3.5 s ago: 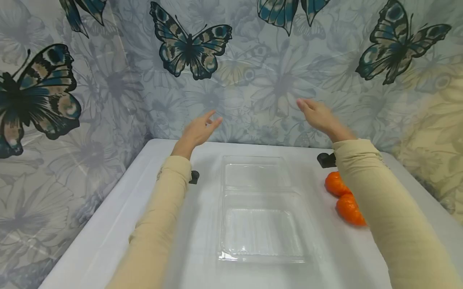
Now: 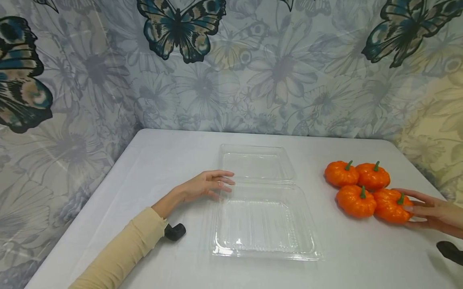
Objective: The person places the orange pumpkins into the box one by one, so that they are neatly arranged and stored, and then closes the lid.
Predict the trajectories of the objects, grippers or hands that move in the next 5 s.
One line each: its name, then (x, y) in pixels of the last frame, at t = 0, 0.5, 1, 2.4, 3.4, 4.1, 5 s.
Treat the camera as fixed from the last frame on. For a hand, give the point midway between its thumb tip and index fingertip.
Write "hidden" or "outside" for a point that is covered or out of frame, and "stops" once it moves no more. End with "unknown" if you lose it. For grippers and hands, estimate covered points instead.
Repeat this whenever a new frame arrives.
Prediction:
small orange pumpkin: (393, 206) (397, 196) hidden (304, 160) (264, 175) (251, 188) (244, 198)
right hand: (409, 199) (412, 189) unknown

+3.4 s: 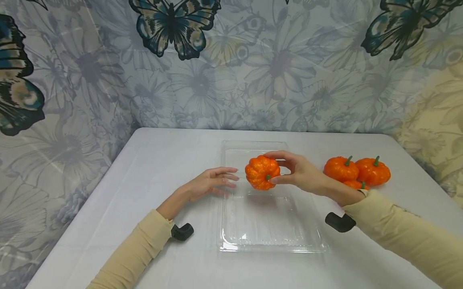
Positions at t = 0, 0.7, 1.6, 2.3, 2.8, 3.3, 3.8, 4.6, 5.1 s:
small orange pumpkin: (263, 173) (250, 186) (243, 196) stops
right hand: (274, 169) (259, 182) (253, 193) (255, 194) (265, 182) (289, 157) (325, 144) (377, 148) (393, 157)

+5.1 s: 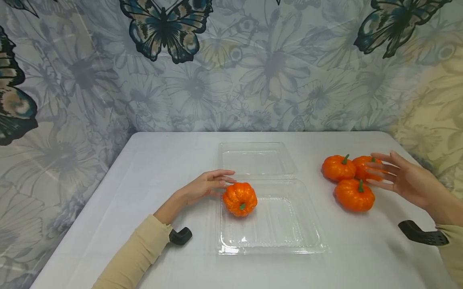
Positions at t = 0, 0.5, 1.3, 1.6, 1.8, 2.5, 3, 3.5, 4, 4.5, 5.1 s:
small orange pumpkin: (354, 195) (354, 195) (353, 195) (354, 197) (355, 198) (355, 199) (356, 187) (347, 175) (333, 172) (312, 181) (286, 195)
right hand: (389, 155) (389, 167) (375, 186) (372, 190) (372, 191) (369, 192) (371, 182) (362, 171) (350, 170) (325, 178) (299, 192)

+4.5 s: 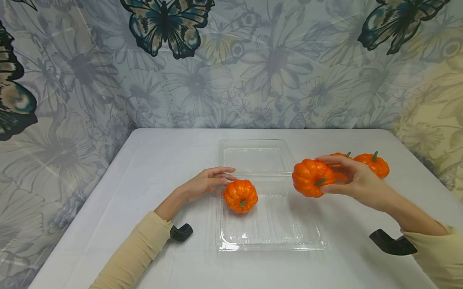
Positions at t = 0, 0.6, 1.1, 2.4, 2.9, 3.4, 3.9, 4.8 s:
small orange pumpkin: (313, 178) (288, 192) (272, 206) (248, 224) stops
right hand: (327, 175) (300, 190) (282, 204) (255, 224) (254, 223) (264, 202) (296, 171) (359, 149)

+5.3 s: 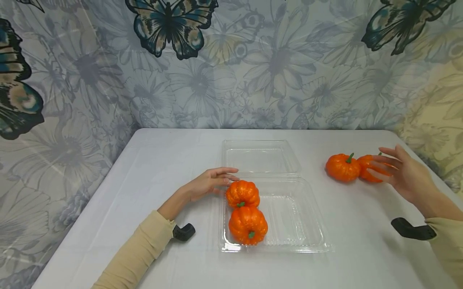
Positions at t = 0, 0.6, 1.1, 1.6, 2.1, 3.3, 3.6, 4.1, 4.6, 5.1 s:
small orange pumpkin: (373, 169) (373, 169) (375, 170) (378, 172) hidden (346, 155) (332, 160) (314, 166) (297, 175) (287, 183)
right hand: (395, 148) (405, 156) (396, 162) (394, 166) unknown

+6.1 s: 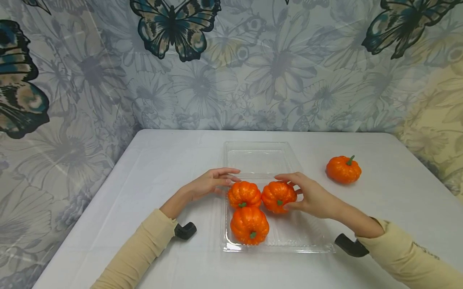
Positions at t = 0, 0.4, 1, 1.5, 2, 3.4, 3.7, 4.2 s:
right hand: (287, 194) (289, 191) (293, 190) (315, 164) (343, 148) (375, 153) (365, 158) (357, 167)

